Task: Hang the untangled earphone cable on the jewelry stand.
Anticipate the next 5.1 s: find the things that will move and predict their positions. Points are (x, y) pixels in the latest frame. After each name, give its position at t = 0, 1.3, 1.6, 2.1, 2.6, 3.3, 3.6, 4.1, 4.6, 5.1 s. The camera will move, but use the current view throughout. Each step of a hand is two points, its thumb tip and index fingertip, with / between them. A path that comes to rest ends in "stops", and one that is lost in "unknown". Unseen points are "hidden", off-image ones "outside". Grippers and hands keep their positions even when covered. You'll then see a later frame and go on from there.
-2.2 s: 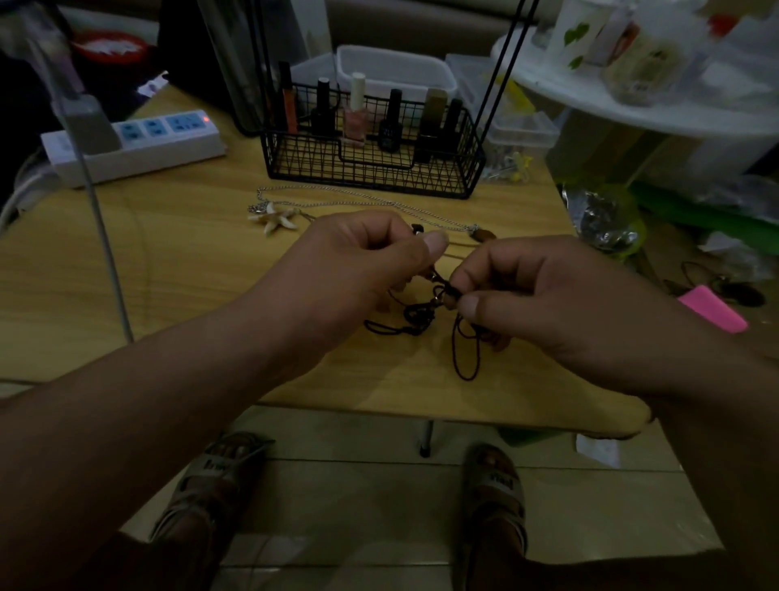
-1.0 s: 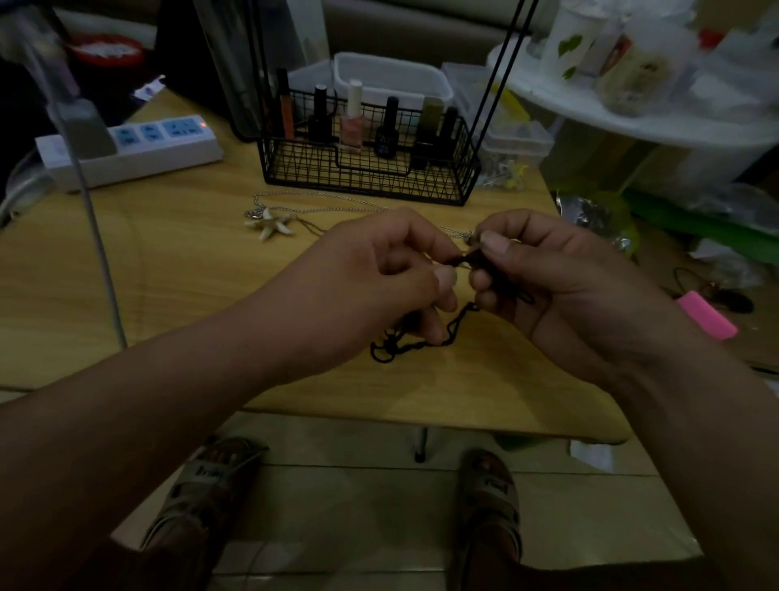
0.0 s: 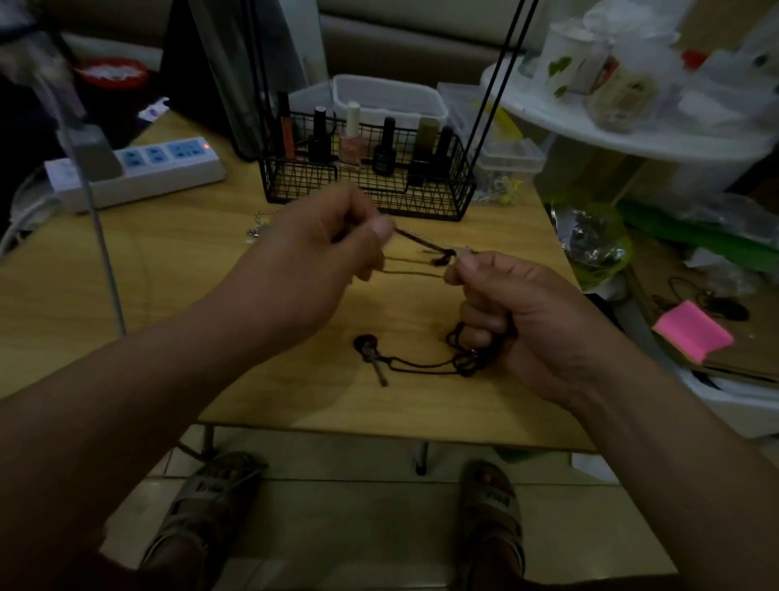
black tangled earphone cable: (469, 347) (452, 332) (456, 336) (460, 328) (462, 330) (462, 331) (462, 328) (460, 331) (433, 334) (431, 331)
left hand: (383, 224)/(384, 243) (346, 147)/(351, 170) (400, 228)/(414, 218) (386, 219)/(388, 235) (384, 221)/(389, 238) (402, 222)/(395, 249) (385, 198)/(397, 222) (408, 245)/(409, 251) (411, 260)/(408, 263) (418, 261)/(419, 268)
right hand: (461, 261)/(447, 282) (425, 251)/(404, 266) (435, 236)/(408, 264) (429, 246)/(417, 280) (444, 250)/(421, 258) (427, 260)/(427, 260) (444, 252)/(444, 261) (437, 252)/(442, 256) (436, 270)/(448, 270) (438, 254)/(436, 231)

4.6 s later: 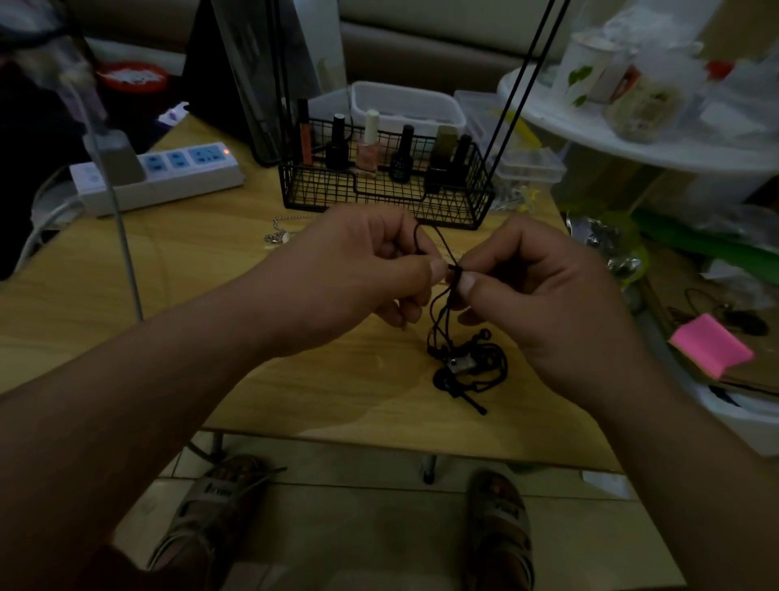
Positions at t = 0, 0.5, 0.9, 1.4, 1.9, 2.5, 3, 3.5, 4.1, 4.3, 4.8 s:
left hand: (433, 272)/(430, 275) (440, 273)/(441, 281) (438, 275)/(438, 279) (437, 264)/(432, 275) (432, 259)/(433, 270) (448, 283)/(445, 288) (444, 276)/(448, 276) (448, 284)/(447, 277) (446, 284)/(442, 293) stops
right hand: (458, 283)/(471, 283) (462, 267)/(460, 243) (476, 256)/(464, 263) (456, 283)/(454, 292) (464, 273)/(458, 286) (462, 280)/(459, 285) (469, 272)/(466, 286) (459, 286)/(466, 299) (457, 297)/(465, 303) (459, 288)/(463, 299) (462, 285)/(463, 289)

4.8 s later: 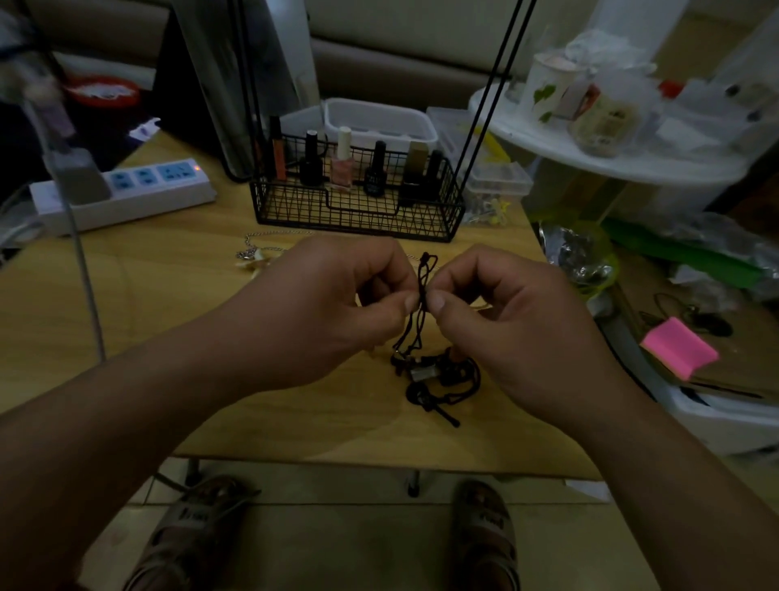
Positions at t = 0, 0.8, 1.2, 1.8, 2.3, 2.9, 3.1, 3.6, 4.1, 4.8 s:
left hand: (413, 304)/(414, 308) (408, 301)/(407, 301) (403, 301)/(406, 301) (407, 289)/(410, 289) (404, 306)/(404, 306) (425, 296)/(424, 279) (408, 281)/(416, 286) (401, 276)/(416, 288) (409, 270)/(417, 264) (402, 286)/(401, 295)
right hand: (429, 300)/(429, 304) (421, 304)/(421, 306) (419, 306)/(419, 310) (431, 293)/(428, 304) (416, 303)/(421, 311) (438, 278)/(431, 292) (452, 261)/(453, 270) (434, 282)/(429, 287) (433, 269)/(427, 279) (424, 293)/(427, 296)

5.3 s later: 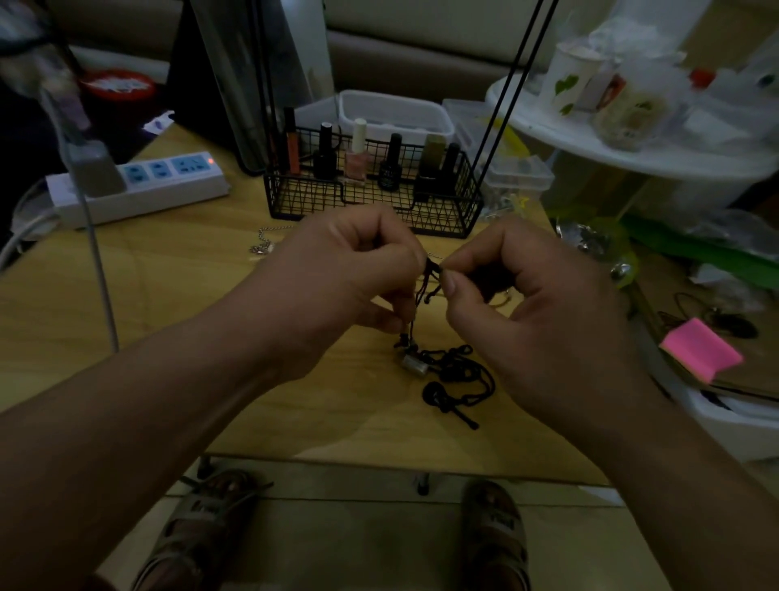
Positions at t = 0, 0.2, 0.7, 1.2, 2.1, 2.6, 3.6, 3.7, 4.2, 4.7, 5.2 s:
black tangled earphone cable: (414, 351) (419, 348) (427, 359) (412, 353) (415, 351) (416, 354) (416, 353) (415, 356) (412, 353) (415, 333) (417, 340)
left hand: (414, 273)/(414, 278) (422, 259)/(421, 263) (417, 303)/(417, 311) (400, 267)/(400, 273) (421, 275)/(417, 282) (428, 289)/(422, 291) (415, 281)/(408, 290) (417, 279)/(409, 287) (402, 264)/(403, 267) (418, 265)/(413, 273) (421, 275)/(416, 278)
right hand: (449, 285)/(452, 284) (441, 281)/(452, 267) (440, 309)/(436, 314) (440, 281)/(430, 287) (437, 274)/(431, 276) (440, 291)/(448, 299) (431, 272)/(428, 278) (435, 268)/(432, 279) (444, 260)/(447, 279) (495, 221)/(472, 238) (453, 267)/(457, 276)

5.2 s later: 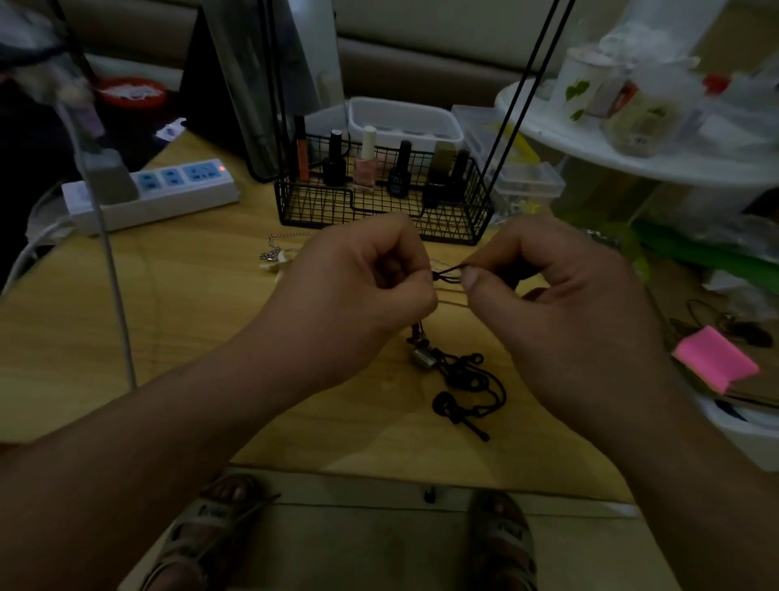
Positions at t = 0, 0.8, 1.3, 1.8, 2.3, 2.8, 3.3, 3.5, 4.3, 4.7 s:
black tangled earphone cable: (428, 351) (427, 351) (426, 346) (435, 356) (468, 369) (446, 357) (446, 356) (451, 354) (474, 362) (436, 353)
left hand: (433, 285)/(428, 289) (430, 277)/(429, 284) (399, 268)/(396, 271) (408, 264)/(422, 286) (414, 291)/(415, 302) (409, 280)/(415, 293) (417, 277)/(427, 300) (421, 268)/(424, 253) (419, 285)/(417, 292) (424, 291)/(417, 296)
right hand: (466, 277)/(469, 287) (447, 280)/(441, 283) (445, 300)/(457, 315) (444, 291)/(432, 283) (453, 294)/(441, 284) (511, 266)/(515, 240) (448, 284)/(439, 295) (460, 280)/(448, 291) (466, 266)/(475, 252) (436, 294)/(438, 294)

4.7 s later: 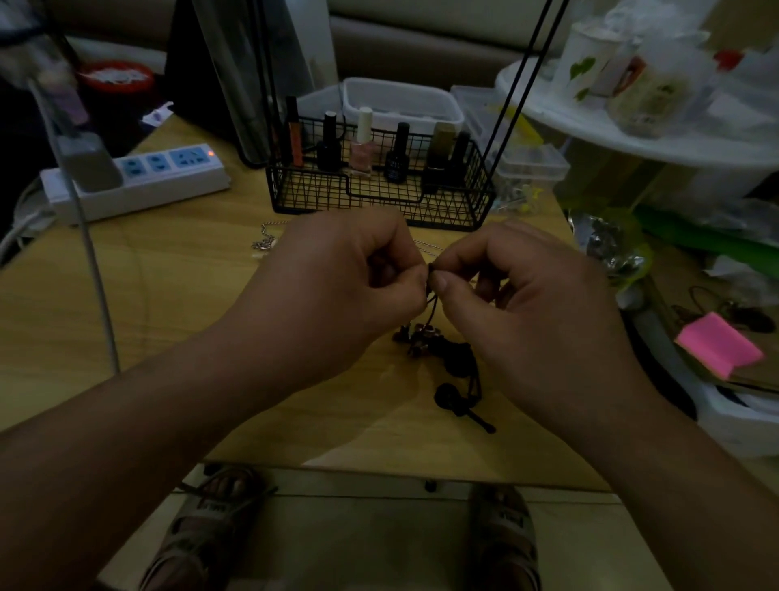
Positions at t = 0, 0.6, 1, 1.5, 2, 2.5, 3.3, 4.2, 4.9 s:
left hand: (425, 279)/(417, 285) (402, 254)/(396, 263) (415, 280)/(409, 287) (412, 278)/(412, 284) (397, 267)/(393, 273) (426, 257)/(414, 278) (405, 281)/(396, 286) (411, 275)/(409, 279) (418, 257)/(414, 274)
right hand: (438, 282)/(440, 281) (460, 263)/(462, 263) (435, 281)/(432, 278) (435, 280)/(430, 275) (451, 259)/(457, 256) (438, 271)/(439, 264) (421, 284)/(431, 281) (431, 284)/(435, 275) (457, 253)/(444, 281)

